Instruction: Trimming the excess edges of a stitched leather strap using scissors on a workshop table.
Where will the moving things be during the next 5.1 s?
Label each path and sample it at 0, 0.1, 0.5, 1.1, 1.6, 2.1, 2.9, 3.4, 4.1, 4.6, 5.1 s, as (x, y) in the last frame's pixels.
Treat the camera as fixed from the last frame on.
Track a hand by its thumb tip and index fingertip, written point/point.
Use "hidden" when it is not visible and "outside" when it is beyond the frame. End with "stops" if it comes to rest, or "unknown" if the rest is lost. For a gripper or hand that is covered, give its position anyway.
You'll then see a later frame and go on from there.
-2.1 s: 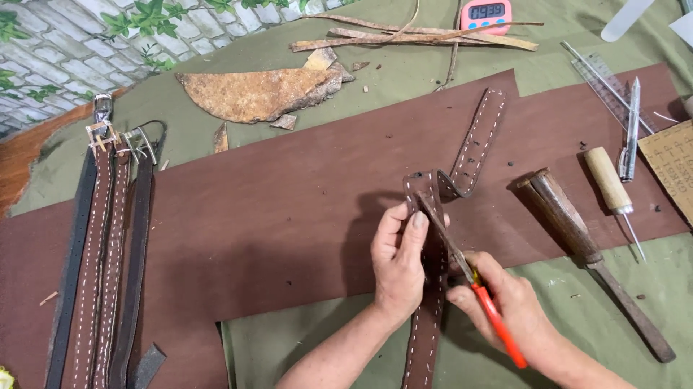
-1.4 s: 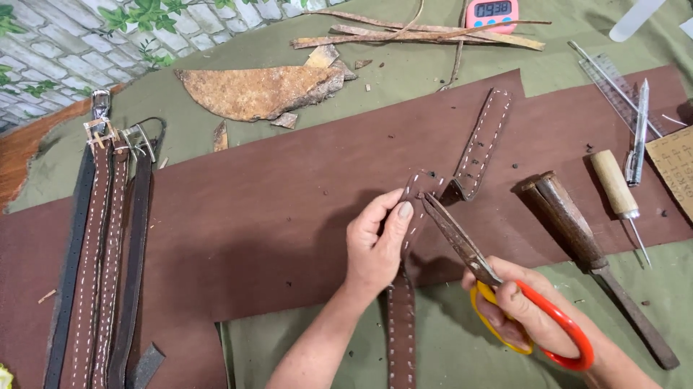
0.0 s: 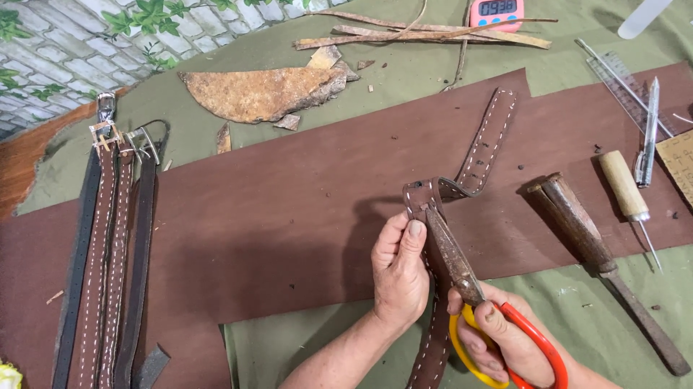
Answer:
scissors with red and yellow handles: (472, 294) (473, 290) (470, 285) (484, 270) (478, 280) (479, 274) (488, 285) (504, 268) (524, 245) (523, 255) (517, 247)
brown leather strap with white stitching: (431, 229) (431, 229) (435, 228) (445, 218) (434, 220) (435, 217) (412, 230) (413, 232) (446, 247) (445, 253) (442, 252)
left hand: (417, 227)/(418, 215) (418, 226)/(424, 214) (422, 225)/(425, 219) (463, 244)/(488, 232) (452, 255)/(486, 246) (455, 250)/(488, 242) (410, 214)/(404, 209) (414, 210)/(417, 204) (439, 243)/(446, 225) (440, 253)/(449, 238) (435, 246)/(446, 233)
right hand: (482, 307)/(451, 313) (481, 302)/(451, 310) (479, 297)/(451, 306) (494, 283)/(466, 293) (500, 287)/(468, 293) (483, 290)/(468, 304) (513, 282)/(485, 319) (472, 323)/(506, 245) (509, 280)/(532, 217) (510, 283)/(533, 228) (531, 258)/(534, 224)

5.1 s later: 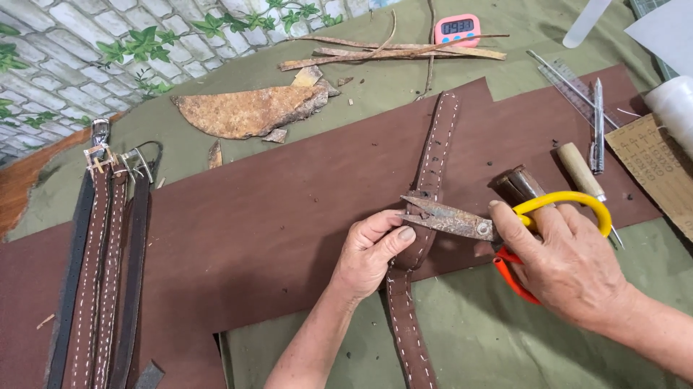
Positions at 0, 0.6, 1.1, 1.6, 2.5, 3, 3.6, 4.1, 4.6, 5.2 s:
left hand: (412, 232)/(420, 220) (407, 233)/(418, 223) (409, 238)/(420, 225) (406, 235)/(410, 222) (408, 230)/(408, 222) (410, 225)/(410, 211) (410, 227)/(409, 214) (410, 221)/(413, 216) (409, 224)/(410, 208) (407, 219)/(408, 203)
right hand: (499, 238)/(497, 206) (500, 224)/(493, 197) (506, 220)/(492, 196) (516, 213)/(492, 197) (517, 228)/(497, 210) (498, 229)/(489, 213) (473, 239)/(494, 210) (465, 254)/(488, 209) (479, 236)/(503, 213) (470, 254)/(491, 212)

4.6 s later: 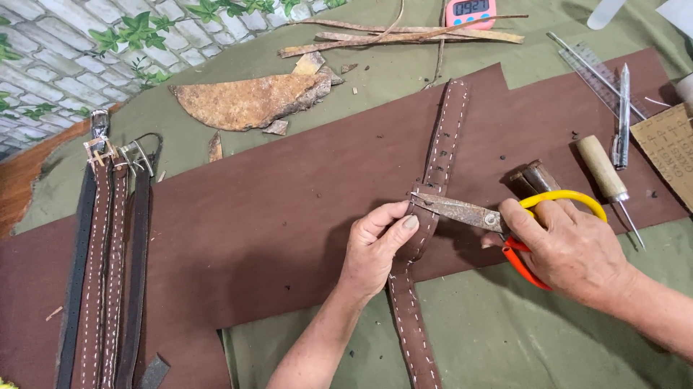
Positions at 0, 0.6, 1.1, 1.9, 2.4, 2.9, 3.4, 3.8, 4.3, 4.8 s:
scissors with red and yellow handles: (493, 219) (486, 220) (490, 221) (501, 186) (487, 176) (479, 174) (476, 264) (468, 270) (474, 268) (480, 273)
brown leather strap with white stitching: (424, 227) (421, 225) (425, 223) (429, 225) (434, 227) (433, 224) (413, 223) (415, 234) stops
left hand: (413, 222)/(415, 205) (411, 217)/(413, 200) (414, 219)/(413, 202) (417, 233)/(427, 217) (429, 236)/(428, 224) (430, 234)/(435, 224) (411, 215)/(414, 200) (413, 222)/(422, 214) (406, 223)/(412, 207) (402, 226)/(409, 229)
right hand: (487, 235)/(514, 212) (477, 254)/(501, 210) (488, 246)/(504, 211) (475, 224)/(471, 197) (453, 218)/(454, 186) (451, 220)/(449, 191) (520, 263)/(451, 290) (522, 276)/(441, 295) (540, 265)/(454, 303) (536, 259)/(457, 308)

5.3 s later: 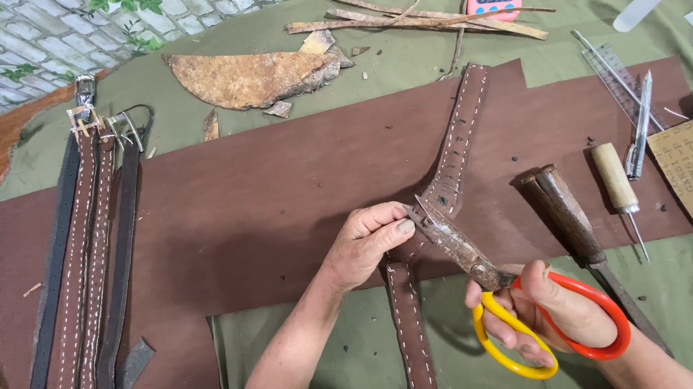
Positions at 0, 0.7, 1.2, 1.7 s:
scissors with red and yellow handles: (486, 274) (489, 273) (591, 227) (535, 192)
brown leather strap with white stitching: (420, 231) (422, 231) (431, 225) (499, 273)
left hand: (412, 224)/(423, 228) (412, 225)/(428, 225) (420, 222)/(434, 208) (475, 282)/(492, 266)
right hand: (539, 266)/(464, 309) (532, 268)/(473, 306) outside/(544, 251) (530, 205)/(502, 205)

